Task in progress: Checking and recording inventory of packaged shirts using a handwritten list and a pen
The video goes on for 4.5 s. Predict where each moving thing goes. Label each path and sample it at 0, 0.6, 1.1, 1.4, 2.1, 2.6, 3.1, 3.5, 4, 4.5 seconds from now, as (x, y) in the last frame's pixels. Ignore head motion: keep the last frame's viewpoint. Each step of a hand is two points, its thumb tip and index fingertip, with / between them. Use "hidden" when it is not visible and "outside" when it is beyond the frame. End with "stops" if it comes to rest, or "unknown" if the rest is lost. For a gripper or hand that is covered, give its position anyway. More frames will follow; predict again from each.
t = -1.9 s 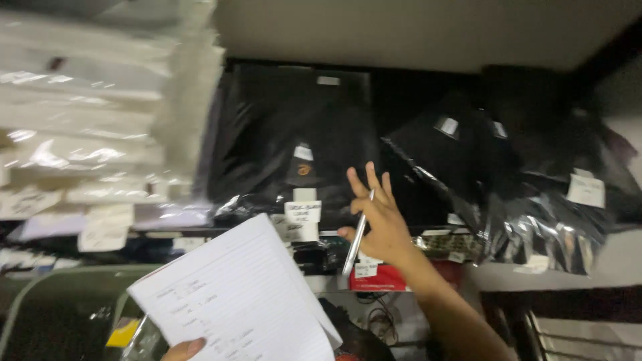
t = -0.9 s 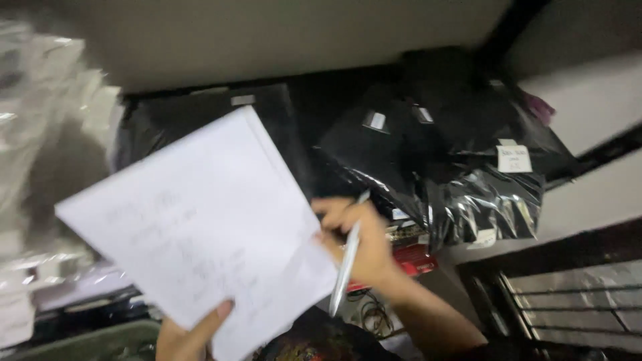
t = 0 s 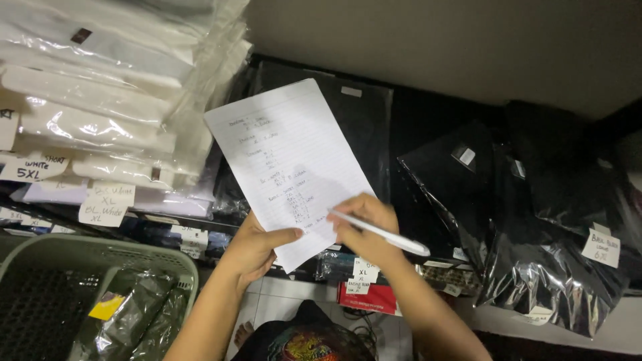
handwritten list on lined paper: (293, 170) (291, 165) (289, 166) (290, 165) (289, 165) (285, 161) (284, 157) (284, 159) (287, 164) (286, 165)
silver pen: (381, 233) (361, 250) (355, 252) (357, 252) (361, 253) (360, 250) (370, 254) (436, 260) (474, 229) (448, 251)
left hand: (307, 235)/(294, 194) (305, 234)/(293, 195) (304, 236)/(291, 194) (304, 237)/(291, 194) (300, 237)/(290, 194) (297, 241)/(291, 202) (298, 238)/(295, 199) (295, 239)/(294, 200) (291, 245)/(289, 206) (295, 245)/(290, 202)
right hand: (334, 223)/(338, 215) (317, 226)/(326, 241) (314, 223)/(327, 244) (317, 224)/(327, 243) (316, 231)/(326, 245) (320, 236)/(328, 243) (338, 231)/(327, 229) (432, 226)/(441, 235) (467, 204)/(500, 199) (447, 224)/(463, 222)

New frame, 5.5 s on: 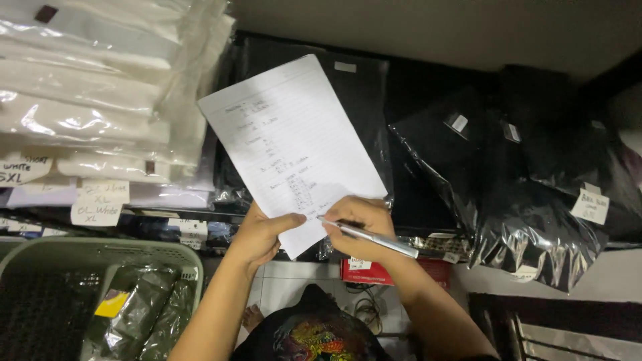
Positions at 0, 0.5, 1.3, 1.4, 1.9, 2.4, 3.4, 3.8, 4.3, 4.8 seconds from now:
silver pen: (371, 237) (373, 231) (368, 242) (367, 244) (358, 237) (360, 236) (363, 234) (368, 231) (365, 234) (371, 230)
right hand: (327, 225)/(324, 217) (327, 211)/(338, 226) (321, 219)/(336, 235) (318, 221)/(335, 238) (314, 219)/(330, 234) (313, 217)/(330, 232) (317, 214)/(333, 232) (323, 213)/(338, 231) stops

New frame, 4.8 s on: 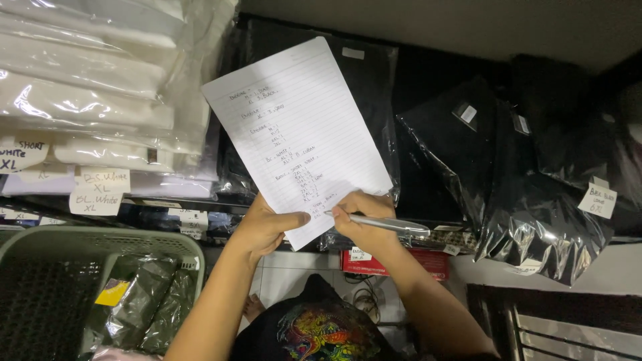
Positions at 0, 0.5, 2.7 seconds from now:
silver pen: (380, 223) (379, 220) (624, 195)
bagged black shirt with 6XL note: (574, 138) (574, 138) (554, 145)
right hand: (332, 201)/(349, 220) (336, 203)/(352, 220) (589, 161)/(605, 157)

